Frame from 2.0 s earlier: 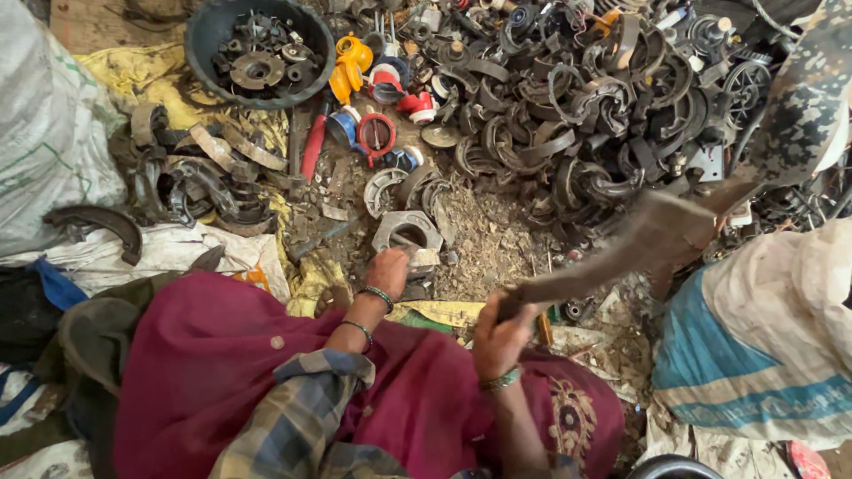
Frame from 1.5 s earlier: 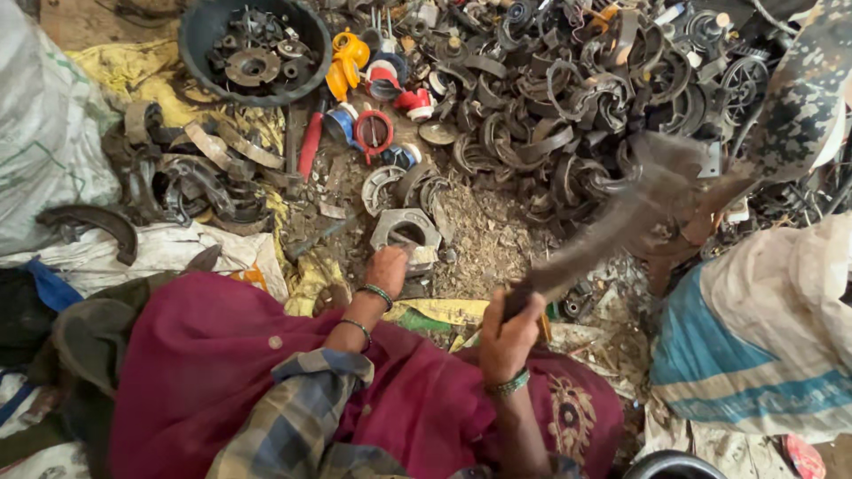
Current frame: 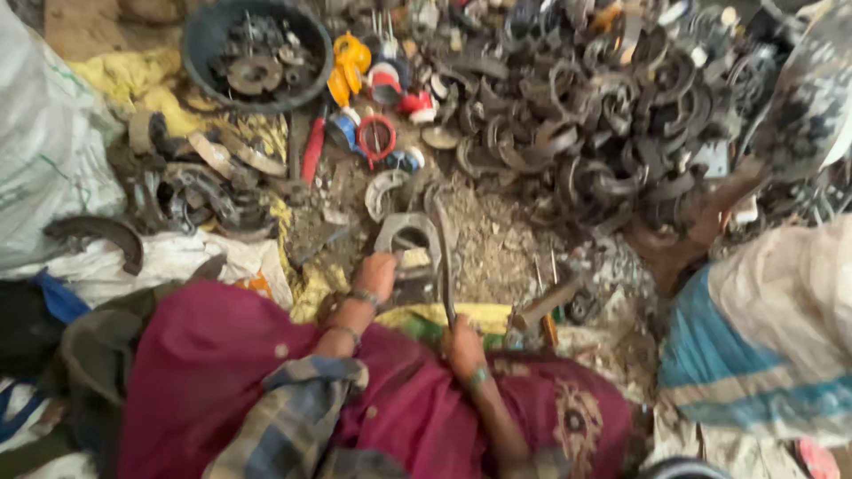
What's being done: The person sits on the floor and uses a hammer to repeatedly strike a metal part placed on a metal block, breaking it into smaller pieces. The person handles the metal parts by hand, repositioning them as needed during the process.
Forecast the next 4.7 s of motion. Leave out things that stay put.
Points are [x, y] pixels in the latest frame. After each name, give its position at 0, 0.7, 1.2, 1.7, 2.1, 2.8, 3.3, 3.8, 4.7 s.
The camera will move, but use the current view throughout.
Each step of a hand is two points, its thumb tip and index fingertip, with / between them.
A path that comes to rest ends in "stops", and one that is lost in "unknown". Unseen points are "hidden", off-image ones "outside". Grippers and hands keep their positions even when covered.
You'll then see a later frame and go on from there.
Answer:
curved metal cleaver: [446, 259] [436, 258] [574, 259] [478, 239] [452, 261] [485, 229] [466, 244] [452, 252] [631, 283]
left hand: [399, 255]/[393, 271] [400, 270]/[403, 260] [410, 265]/[403, 269] [405, 271]/[407, 269] [410, 270]/[408, 274] [406, 270]/[407, 268] [406, 271]/[405, 272] [409, 270]/[407, 275] [408, 272]/[412, 264]
right hand: [445, 315]/[456, 310] [444, 329]/[456, 318] [493, 312]/[502, 307] [462, 309]/[476, 299] [446, 311]/[458, 309] [465, 303]/[477, 300] [452, 305]/[467, 294] [446, 304]/[465, 286] [504, 293]/[517, 287]

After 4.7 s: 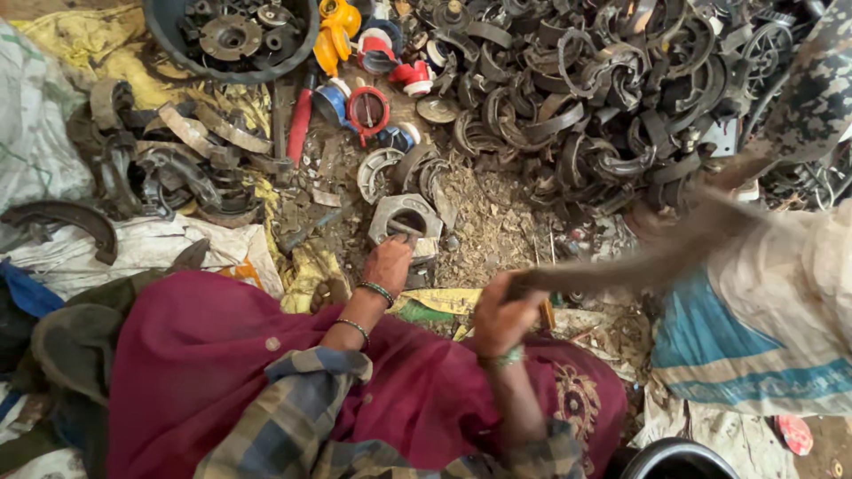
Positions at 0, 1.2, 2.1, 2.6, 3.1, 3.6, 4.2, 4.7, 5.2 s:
curved metal cleaver: [632, 266] [466, 243] [549, 207] [468, 244] [455, 257] [456, 250] [451, 230] [468, 233] [446, 245]
curved metal brake shoe: [419, 247] [421, 249] [403, 241] [410, 250] [410, 252] [397, 243] stops
left hand: [403, 253]/[407, 244] [406, 253]/[408, 246] [388, 256]/[395, 245] [399, 264]/[396, 249] [401, 265]/[400, 249] [396, 265]/[397, 251] [396, 265]/[398, 262] stops
right hand: [502, 276]/[515, 270] [462, 284]/[468, 284] [496, 271]/[510, 271] [445, 299]/[451, 300] [433, 299]/[437, 302] [434, 296]/[443, 292] [437, 292]/[450, 280] [443, 296]/[456, 284] [434, 299]/[448, 286]

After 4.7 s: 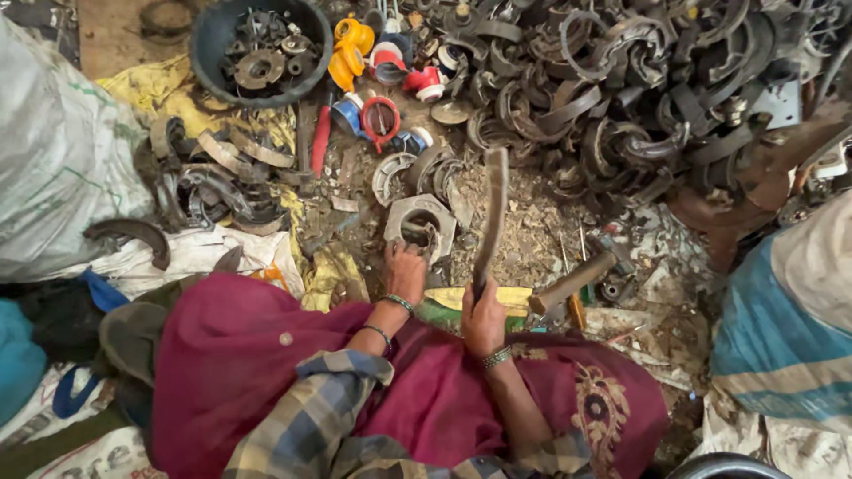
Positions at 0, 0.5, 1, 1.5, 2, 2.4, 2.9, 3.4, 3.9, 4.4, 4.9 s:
curved metal cleaver: [493, 229] [471, 242] [467, 250] [449, 243] [464, 231] [447, 233] [527, 240] [520, 216] [523, 203] [482, 203] [476, 233]
curved metal brake shoe: [426, 242] [425, 239] [425, 243] [426, 244] [428, 253] [424, 240] [434, 238] [438, 239] [438, 236] [445, 231] [446, 240]
left hand: [422, 263]/[422, 264] [425, 263]/[425, 259] [423, 261]/[424, 262] [424, 262]/[425, 259] [419, 262]/[418, 251] [420, 242]/[417, 225] [417, 245]/[415, 242] [418, 248]/[421, 245] [418, 250]/[425, 230] [428, 245]/[427, 248] [430, 238]/[426, 241]
right hand: [469, 293]/[482, 281] [460, 296]/[475, 283] [457, 299]/[468, 290] [453, 297]/[464, 295] [456, 289]/[468, 283] [454, 296]/[464, 289] [482, 284]/[489, 282] [489, 288]/[500, 282] [497, 282]/[508, 279] [477, 280]/[493, 271] [473, 285]/[485, 278]

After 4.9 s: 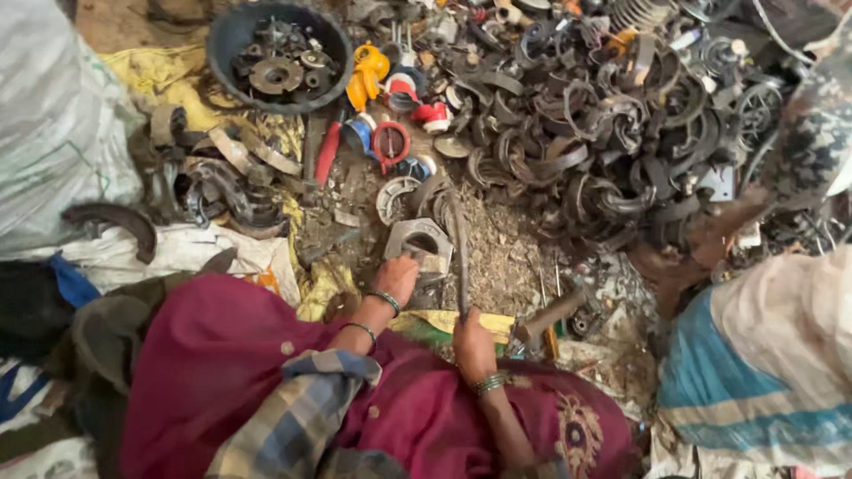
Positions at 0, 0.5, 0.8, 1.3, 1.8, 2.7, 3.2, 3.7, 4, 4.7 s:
curved metal cleaver: [462, 259] [450, 260] [581, 224] [480, 245] [469, 253] [454, 267] [501, 258] [477, 263] [478, 279] [488, 277]
left hand: [412, 260]/[408, 263] [412, 267]/[407, 270] [415, 265]/[405, 272] [406, 279]/[407, 271] [405, 279]/[408, 273] [417, 284]/[415, 286] [416, 280]/[421, 282] [412, 288]/[413, 281] [413, 286]/[413, 272] [424, 287]/[428, 263]
right hand: [454, 309]/[466, 303] [452, 313]/[462, 306] [509, 285]/[517, 286] [463, 318]/[475, 316] [454, 316]/[467, 310] [449, 318]/[461, 313] [465, 317]/[477, 313] [456, 320]/[466, 319] [457, 316]/[465, 319] [474, 329]/[481, 322]

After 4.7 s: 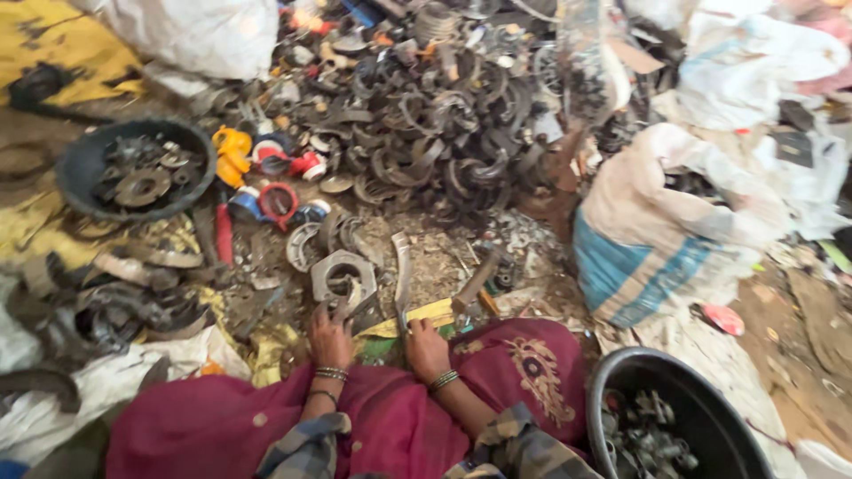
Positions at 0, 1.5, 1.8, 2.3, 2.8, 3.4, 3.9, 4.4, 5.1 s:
curved metal cleaver: [402, 286] [403, 307] stops
curved metal brake shoe: [349, 295] [342, 314] [342, 314] [342, 314] [342, 314] [349, 279] [356, 280] [357, 285] [332, 260]
left hand: [350, 321]/[344, 299] [384, 382]/[370, 379] [373, 375]/[351, 385] [379, 420]/[373, 417] [357, 418]/[349, 415] [355, 287]/[353, 269] [363, 300]/[361, 282] [363, 301]/[358, 284] [332, 268]/[326, 255]
right hand: [410, 335]/[412, 326] [480, 334]/[470, 314] [466, 381]/[453, 362] [436, 443]/[426, 423] [494, 431]/[485, 414] [470, 419]/[476, 391] [457, 417]/[458, 394] [520, 405]/[511, 384] [424, 284]/[422, 272]

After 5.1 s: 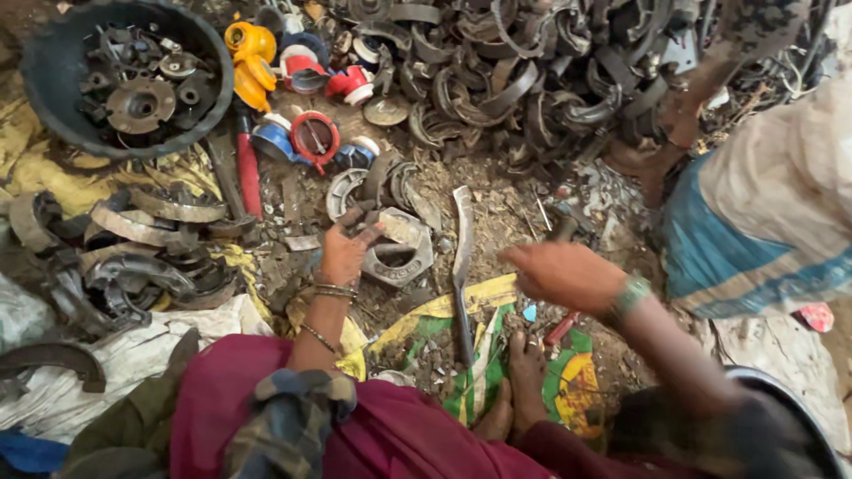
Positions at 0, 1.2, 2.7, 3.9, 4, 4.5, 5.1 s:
curved metal cleaver: [461, 273] [441, 260] [519, 167] [515, 175] [422, 239] [433, 186] [427, 227]
curved metal brake shoe: [391, 228] [383, 207] stops
right hand: [515, 277]/[510, 255] [435, 265]/[424, 264] [453, 271]/[464, 247] [455, 262]/[459, 260] [430, 275]/[439, 272] [436, 262]/[448, 255] [435, 271]/[444, 269]

